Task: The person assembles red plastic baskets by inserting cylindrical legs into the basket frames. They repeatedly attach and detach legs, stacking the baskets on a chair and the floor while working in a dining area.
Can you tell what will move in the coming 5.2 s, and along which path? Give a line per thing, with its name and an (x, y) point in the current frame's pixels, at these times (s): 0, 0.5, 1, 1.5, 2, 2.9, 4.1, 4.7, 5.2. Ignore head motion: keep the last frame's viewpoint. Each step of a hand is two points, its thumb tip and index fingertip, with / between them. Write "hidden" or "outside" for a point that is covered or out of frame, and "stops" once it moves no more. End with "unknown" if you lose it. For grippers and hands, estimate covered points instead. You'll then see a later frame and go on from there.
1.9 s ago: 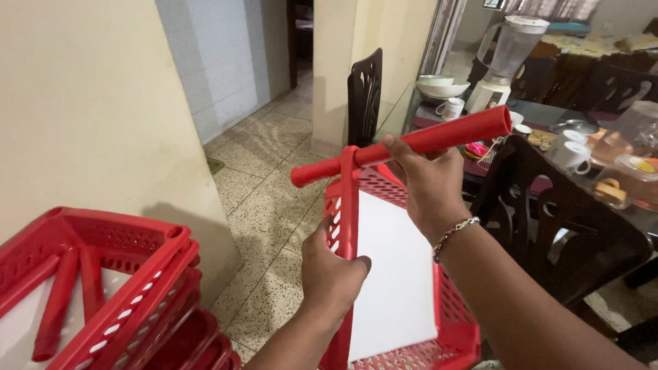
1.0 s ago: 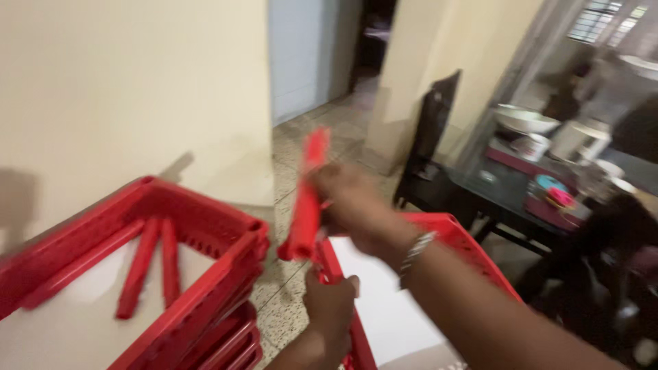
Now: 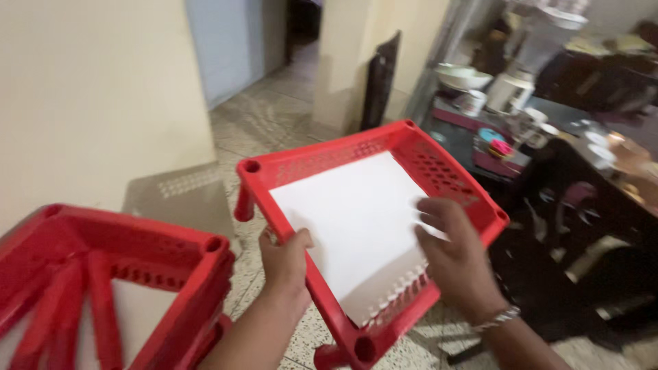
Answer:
red perforated plastic basket: (365, 236) (421, 234) (545, 311) (501, 310) (498, 343) (502, 318) (499, 335) (508, 309) (492, 310)
short red plastic leg: (331, 356) (499, 319) outside (614, 349) (625, 358) (610, 344) outside (614, 337) outside
short red plastic leg: (244, 203) (322, 295) outside hidden hidden outside hidden outside outside
white-backed calendar sheet: (355, 231) (439, 223) hidden hidden hidden hidden hidden hidden hidden
left hand: (309, 239)/(279, 225) (380, 241)/(400, 247) (439, 310)/(483, 336) (520, 366)/(457, 338) (535, 348)/(467, 308) (536, 340)/(484, 327) (541, 356)/(480, 328) (562, 346)/(508, 312) (545, 339)/(492, 308)
right hand: (414, 228)/(418, 203) (569, 322)/(526, 308) outside (579, 344)/(594, 357) (591, 358)/(590, 363) (584, 360)/outside outside (590, 356)/(604, 350) (598, 357)/(579, 359)

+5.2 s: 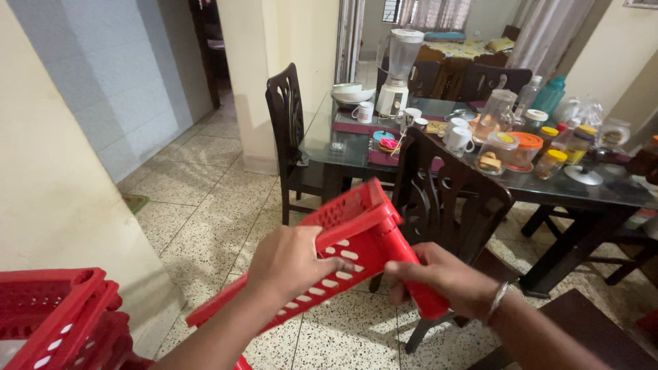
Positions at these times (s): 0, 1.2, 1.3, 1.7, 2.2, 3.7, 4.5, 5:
red perforated plastic basket: (319, 257) (334, 242) (338, 248) (335, 258) (334, 262) (304, 247) (250, 252) (213, 266)
short red plastic leg: (416, 277) (418, 218) (425, 211) (436, 241) (419, 220) (447, 225) (19, 287) outside
short red plastic leg: (242, 364) (279, 357) (283, 361) (258, 365) (265, 359) hidden hidden hidden
left hand: (353, 267)/(323, 256) (377, 238)/(341, 237) (381, 237)/(338, 238) (378, 243)/(338, 242) (381, 245)/(344, 248) (316, 193)/(297, 218) (216, 266)/(227, 264) (154, 247)/(179, 241)
right hand: (388, 268)/(390, 277) (409, 223)/(424, 229) (416, 216)/(431, 221) (401, 226)/(411, 236) (395, 230)/(422, 233) (433, 235)/(442, 218) (53, 272)/(71, 270) (49, 248)/(75, 225)

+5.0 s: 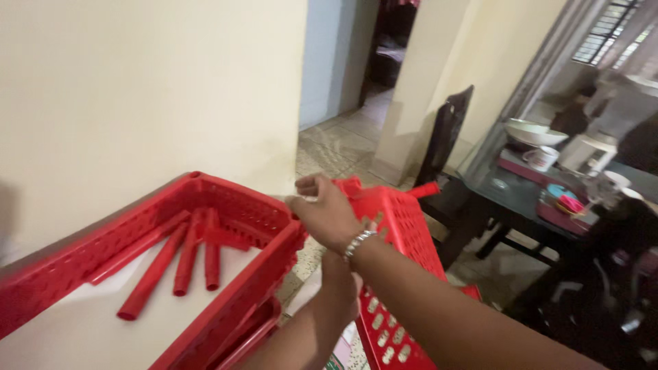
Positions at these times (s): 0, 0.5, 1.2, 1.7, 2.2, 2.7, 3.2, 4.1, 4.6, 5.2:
red perforated plastic basket: (396, 267) (421, 299) (477, 340) (458, 333) (473, 263) (515, 245) (592, 260) (616, 292) outside outside
short red plastic leg: (221, 236) (221, 236) (221, 236) (199, 265) (338, 259) (557, 248) outside (609, 290) outside outside
short red plastic leg: hidden outside outside outside outside (521, 350) outside outside outside (576, 361)
left hand: (354, 229)/(367, 230) (400, 237)/(408, 252) (536, 296)/(509, 308) (190, 236)/(197, 213) unknown
right hand: (292, 199)/(304, 186) (440, 268)/(452, 250) outside outside (455, 366)/(477, 346) (487, 337)/(504, 328) outside/(572, 346) outside outside (556, 350)/(568, 356)

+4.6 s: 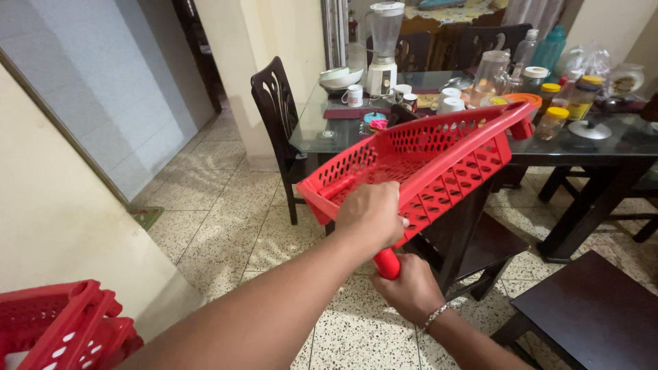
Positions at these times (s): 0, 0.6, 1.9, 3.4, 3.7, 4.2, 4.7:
red perforated plastic basket: (411, 170) (415, 156) (336, 140) (243, 126) (248, 131) (271, 129) (275, 123)
short red plastic leg: (341, 185) (338, 165) hidden hidden hidden hidden (101, 141)
short red plastic leg: (389, 265) (381, 261) (277, 245) (223, 238) (227, 238) (227, 239) (222, 230)
left hand: (407, 224)/(390, 204) (403, 218)/(390, 200) (291, 197)/(281, 172) (225, 185)/(215, 163) stops
right hand: (375, 277)/(389, 279) (364, 262)/(379, 259) (258, 248)/(269, 255) (200, 239)/(200, 244) (202, 245)/(215, 244) (201, 239)/(213, 239) (199, 228)/(210, 237)

